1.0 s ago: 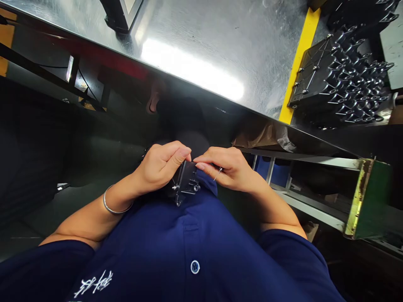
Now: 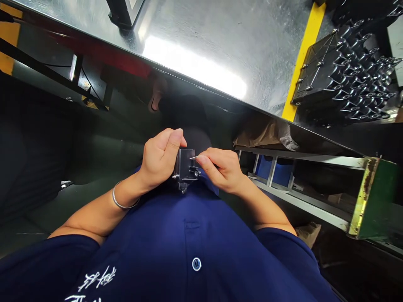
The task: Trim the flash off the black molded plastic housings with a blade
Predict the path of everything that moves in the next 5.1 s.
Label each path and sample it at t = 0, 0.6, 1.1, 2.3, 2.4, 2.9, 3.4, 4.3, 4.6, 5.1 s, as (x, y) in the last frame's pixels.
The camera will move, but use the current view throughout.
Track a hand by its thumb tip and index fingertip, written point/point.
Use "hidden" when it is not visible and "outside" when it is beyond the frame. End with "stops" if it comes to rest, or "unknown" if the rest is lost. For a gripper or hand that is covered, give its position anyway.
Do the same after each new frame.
black molded plastic housing: (186, 169) (182, 169) (184, 168) (182, 163) (181, 164) (184, 163) (184, 151) (183, 148) (184, 156) (186, 156)
thin metal trimming blade: (195, 158) (194, 167) (198, 172) (198, 171) (200, 164) (200, 165) (222, 149) (267, 129) (246, 134) (244, 134)
left hand: (181, 131)/(184, 149) (181, 128)/(182, 147) (184, 128)/(183, 147) (180, 125)/(181, 144) (179, 124)/(180, 143) (181, 125)/(181, 145) (179, 113)/(181, 139) (176, 130)/(180, 130) (181, 137)/(185, 137) (183, 134)/(186, 137)
right hand: (200, 159)/(199, 168) (201, 165)/(199, 174) (205, 168)/(205, 182) (204, 174)/(201, 180) (196, 183)/(197, 171) (184, 182)/(203, 169) (187, 166)/(205, 158) (239, 155)/(226, 127) (205, 180)/(216, 145) (203, 172)/(220, 145)

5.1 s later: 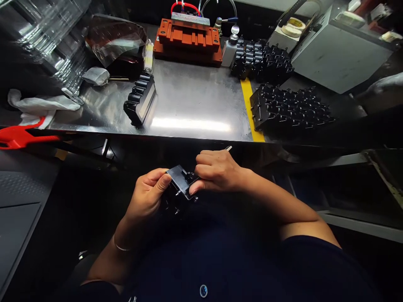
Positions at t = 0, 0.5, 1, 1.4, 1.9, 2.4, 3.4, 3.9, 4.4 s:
black molded plastic housing: (178, 187) (184, 184) (179, 188) (181, 188) (181, 190) (180, 191) (183, 197) (183, 196) (186, 190)
thin metal trimming blade: (211, 164) (202, 179) (194, 174) (213, 172) (212, 176) (200, 169) (194, 178) (198, 182) hidden
left hand: (172, 173)/(177, 175) (175, 171)/(179, 173) (177, 168)/(176, 177) (177, 173)/(179, 178) (176, 175)/(179, 177) (177, 167)/(177, 175) (182, 171)/(181, 182) stops
right hand: (188, 194)/(202, 175) (197, 198)/(209, 182) (192, 181)/(200, 178) (191, 193)/(206, 180) (191, 196)/(206, 185) (199, 175)/(200, 177) (197, 180)/(202, 186) (200, 183)/(206, 191) (211, 196)/(212, 204)

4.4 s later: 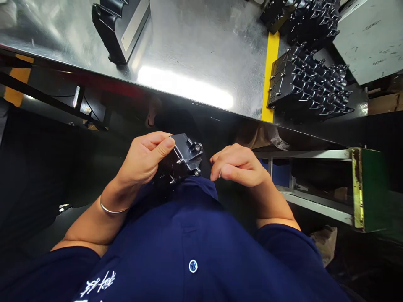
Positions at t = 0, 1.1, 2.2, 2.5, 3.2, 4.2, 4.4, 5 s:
black molded plastic housing: (180, 161) (190, 109) outside stops
black molded plastic housing: (280, 78) (280, 78) (289, 72) (227, 82) (191, 105) stops
thin metal trimming blade: hidden (219, 135) (296, 121) (280, 111) (239, 87) (238, 90) (238, 90) (241, 92)
left hand: (182, 140)/(179, 144) (175, 66)/(190, 86) (183, 58)/(168, 28) (213, 86)/(202, 82) (190, 100)/(181, 94) stops
right hand: (215, 172)/(210, 180) (206, 121)/(202, 134) (287, 88)/(290, 85) (236, 100)/(234, 99) (217, 74)/(214, 80) (218, 77)/(218, 88) (218, 75)/(218, 88) (216, 87)/(219, 98)

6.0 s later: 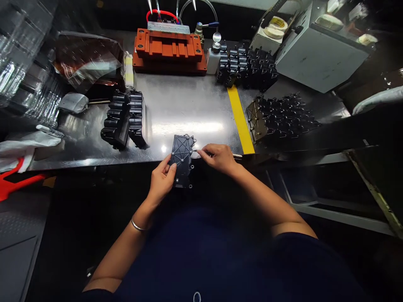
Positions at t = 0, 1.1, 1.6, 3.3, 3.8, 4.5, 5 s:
black molded plastic housing: (182, 160) (186, 174) (153, 178) hidden (90, 201) (128, 173) (164, 169)
thin metal trimming blade: (216, 154) (216, 154) hidden (182, 172) (196, 173) (188, 168) (182, 196)
left hand: (178, 165)/(172, 154) (175, 185)/(181, 170) (163, 191)/(160, 185) unknown
right hand: (199, 151)/(202, 156) (200, 161)/(200, 153) (187, 171)/(187, 164) (182, 177)/(179, 174) (193, 175)/(192, 179) (193, 170)/(189, 170) (188, 199)/(181, 196)

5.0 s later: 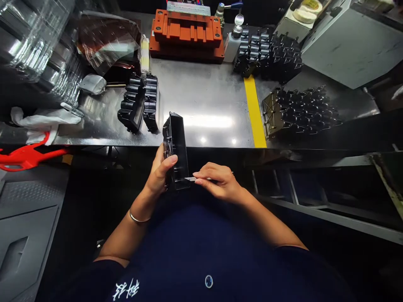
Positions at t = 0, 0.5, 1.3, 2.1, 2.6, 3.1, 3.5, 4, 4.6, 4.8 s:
black molded plastic housing: (176, 152) (176, 182) (174, 186) (165, 191) (178, 179) (176, 179) (183, 163) (186, 171) (182, 174) (182, 175)
thin metal trimming blade: (192, 179) (213, 135) (206, 139) (230, 175) (228, 169) (227, 162) (225, 157) (226, 163) stops
left hand: (177, 155)/(178, 144) (170, 184)/(188, 174) (165, 183)/(186, 186) (155, 193)/(183, 180) (171, 187)/(184, 163) (172, 170)/(189, 159) (182, 177)/(168, 156) (183, 188)/(176, 163) (175, 181)/(171, 165) (173, 181)/(173, 167)
right hand: (197, 182)/(191, 179) (214, 137)/(211, 137) (208, 143)/(202, 145) (218, 189)/(222, 190) (202, 144)/(200, 153) (202, 150)/(198, 155) (200, 168)/(211, 160) (201, 184)/(216, 173) (211, 167)/(212, 176) (206, 167)/(210, 173)

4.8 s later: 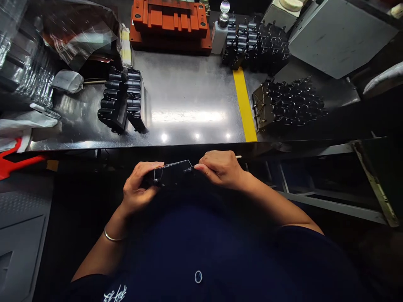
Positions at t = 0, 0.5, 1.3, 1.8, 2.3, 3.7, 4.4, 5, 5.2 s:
black molded plastic housing: (172, 175) (178, 183) (176, 182) (177, 174) (161, 164) (167, 170) (166, 170) (168, 186) (178, 169)
thin metal trimming blade: (216, 163) (214, 164) (212, 165) (198, 160) (187, 156) (195, 167) (197, 177) (219, 153) (231, 157)
left hand: (163, 183)/(161, 168) (167, 190)/(169, 178) (170, 185)/(177, 173) (171, 182)/(174, 162) (160, 163)/(161, 160) (167, 182)/(172, 175) (167, 173)/(172, 169) (172, 172)/(187, 181) (170, 175)/(177, 178)
right hand: (195, 166)/(201, 171) (199, 187)/(220, 186) (190, 195)/(202, 175) (188, 185)/(190, 171) (189, 161)/(183, 159) (198, 165)/(197, 175) (190, 191)/(204, 184) (203, 170)/(201, 147) (207, 170)/(204, 150)

